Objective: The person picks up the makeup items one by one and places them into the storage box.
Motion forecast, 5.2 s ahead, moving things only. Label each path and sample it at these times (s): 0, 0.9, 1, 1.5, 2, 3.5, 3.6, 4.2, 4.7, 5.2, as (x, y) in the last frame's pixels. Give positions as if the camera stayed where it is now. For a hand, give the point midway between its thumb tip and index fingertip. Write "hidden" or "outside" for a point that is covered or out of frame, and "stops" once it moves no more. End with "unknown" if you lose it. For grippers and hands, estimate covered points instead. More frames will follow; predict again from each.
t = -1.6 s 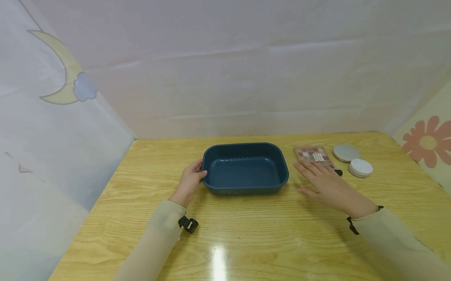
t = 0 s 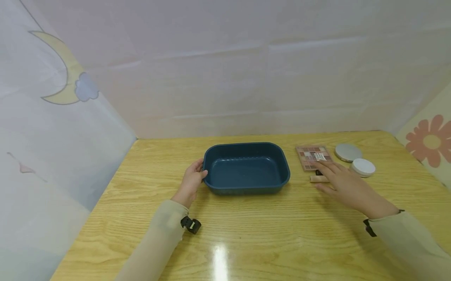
right hand: (320, 176) (328, 176) (329, 175) (329, 172) (330, 178) (323, 184) stops

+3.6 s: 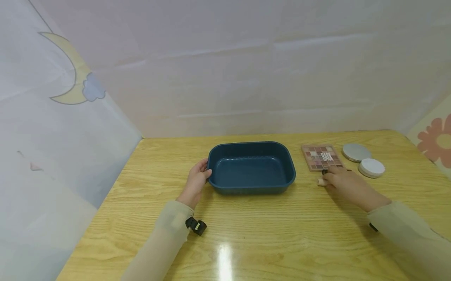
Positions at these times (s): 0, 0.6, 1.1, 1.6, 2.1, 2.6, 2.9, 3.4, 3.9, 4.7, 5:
beige concealer tube: (326, 182) (325, 185) (327, 184) (327, 183) (325, 179) (321, 175) (318, 178) (314, 178) (309, 176) (297, 172) (293, 171)
right hand: (330, 186) (329, 188) (332, 188) (332, 187) (328, 183) (321, 178) (316, 175) (311, 172) (305, 172) (296, 166) (292, 165)

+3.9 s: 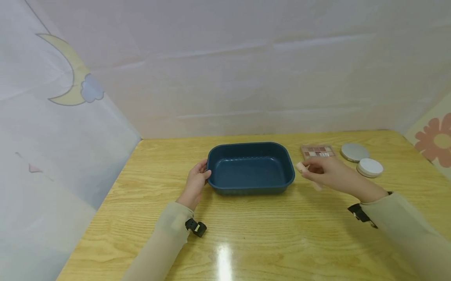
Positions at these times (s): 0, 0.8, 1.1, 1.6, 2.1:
beige concealer tube: (309, 176) (297, 172) (292, 172) (286, 170) (281, 167)
right hand: (305, 173) (295, 167) (291, 166) (285, 163) (280, 161)

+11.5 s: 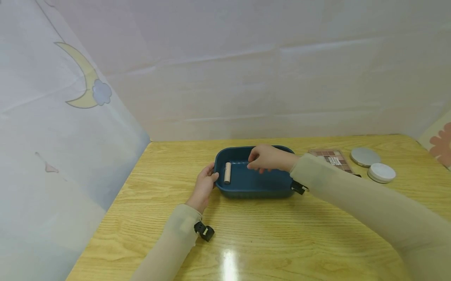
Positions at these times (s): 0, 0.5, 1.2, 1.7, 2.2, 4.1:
right hand: (253, 166) (255, 167) (258, 168) (261, 169) (264, 169) (286, 166)

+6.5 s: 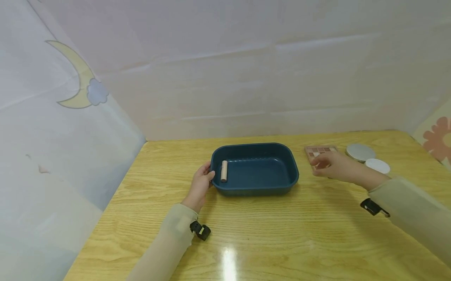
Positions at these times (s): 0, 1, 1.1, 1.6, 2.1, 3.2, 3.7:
right hand: (318, 169) (331, 172) (332, 172) (334, 173) (338, 173) (339, 175) (340, 180)

